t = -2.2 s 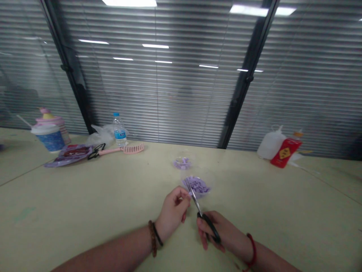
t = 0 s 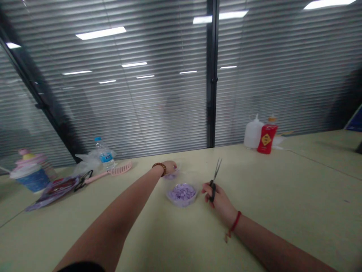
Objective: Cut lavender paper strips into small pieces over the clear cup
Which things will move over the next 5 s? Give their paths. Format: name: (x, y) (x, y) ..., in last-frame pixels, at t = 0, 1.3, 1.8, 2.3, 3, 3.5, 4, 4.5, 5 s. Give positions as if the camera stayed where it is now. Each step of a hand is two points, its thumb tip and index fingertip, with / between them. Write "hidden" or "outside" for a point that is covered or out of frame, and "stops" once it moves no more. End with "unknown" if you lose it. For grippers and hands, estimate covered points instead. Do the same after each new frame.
black-handled scissors: (214, 182) (185, 224) (191, 220) (189, 224) (190, 235) (193, 232) (206, 196) (199, 209) (185, 227)
lavender paper strip: hidden (165, 234) (129, 199) (146, 238) (176, 242) (177, 239) (167, 218) (164, 228) (164, 204)
left hand: (178, 172)/(177, 170) (173, 230)/(168, 231) (130, 193)/(126, 187) (141, 258)/(157, 216) (177, 248)/(172, 249) (176, 240)/(175, 245) (110, 209)/(107, 217) (176, 229)/(174, 243) (166, 208)/(166, 220)
right hand: (203, 184)/(204, 189) (167, 249)/(179, 235) (176, 241)/(185, 234) (174, 243)/(184, 235) (172, 254)/(179, 242) (183, 242)/(183, 238) (192, 209)/(199, 207) (184, 221)/(192, 219) (176, 241)/(190, 256)

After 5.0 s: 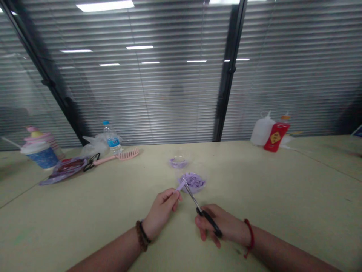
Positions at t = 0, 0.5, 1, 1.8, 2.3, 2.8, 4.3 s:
black-handled scissors: (200, 209) (199, 208) (202, 202) (199, 205) (200, 201) (198, 207) (198, 207)
lavender paper strip: (179, 188) (186, 196) (184, 189) (184, 190) (183, 187) (184, 191) (174, 181)
left hand: (181, 191)/(180, 202) (188, 198)/(188, 210) (178, 188)/(175, 199) (180, 190)/(178, 199) (179, 188)/(178, 196) (181, 191)/(179, 199) (171, 185)/(172, 190)
right hand: (192, 221)/(204, 234) (192, 220)/(201, 230) (193, 205)/(201, 221) (193, 208)/(200, 228) (193, 207)/(201, 221) (190, 213)/(200, 229) (192, 211)/(201, 231)

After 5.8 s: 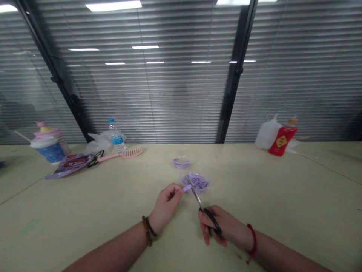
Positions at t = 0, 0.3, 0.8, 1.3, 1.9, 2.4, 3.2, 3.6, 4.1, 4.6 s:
right hand: (195, 214)/(204, 230) (195, 214)/(205, 232) (196, 210)/(205, 227) (193, 218)/(205, 234) (197, 208)/(206, 229) (197, 205)/(204, 227) (193, 216)/(206, 235) (193, 217)/(206, 236) (199, 205)/(208, 225) (200, 203)/(207, 228)

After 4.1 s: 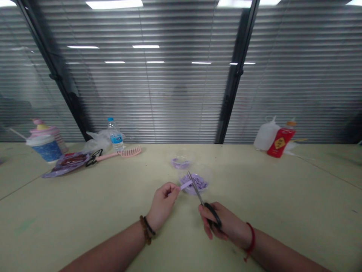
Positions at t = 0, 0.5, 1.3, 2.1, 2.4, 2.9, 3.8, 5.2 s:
right hand: (198, 205)/(207, 226) (199, 204)/(206, 229) (199, 204)/(205, 228) (199, 204)/(206, 224) (196, 210)/(203, 231) (193, 215)/(204, 234) (195, 215)/(203, 232) (197, 208)/(203, 231)

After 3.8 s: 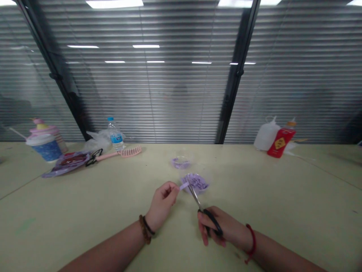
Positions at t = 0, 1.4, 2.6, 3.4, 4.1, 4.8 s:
right hand: (195, 215)/(203, 232) (198, 208)/(203, 231) (197, 208)/(204, 229) (197, 209)/(205, 229) (197, 208)/(202, 230) (194, 214)/(203, 233)

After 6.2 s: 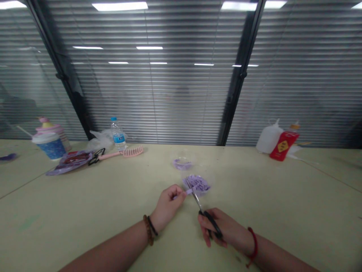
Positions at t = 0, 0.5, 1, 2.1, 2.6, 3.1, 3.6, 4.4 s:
black-handled scissors: (202, 211) (204, 203) (202, 209) (204, 204) (203, 208) (202, 209) (203, 205) (205, 202)
lavender paper strip: (188, 192) (189, 189) (189, 190) (189, 189) (185, 186) (189, 191) (190, 190) (186, 184)
right hand: (194, 217)/(205, 235) (201, 203)/(206, 224) (196, 215)/(204, 233) (200, 204)/(206, 225) (199, 211)/(204, 232) (197, 214)/(204, 233) (199, 206)/(204, 229) (203, 201)/(205, 225)

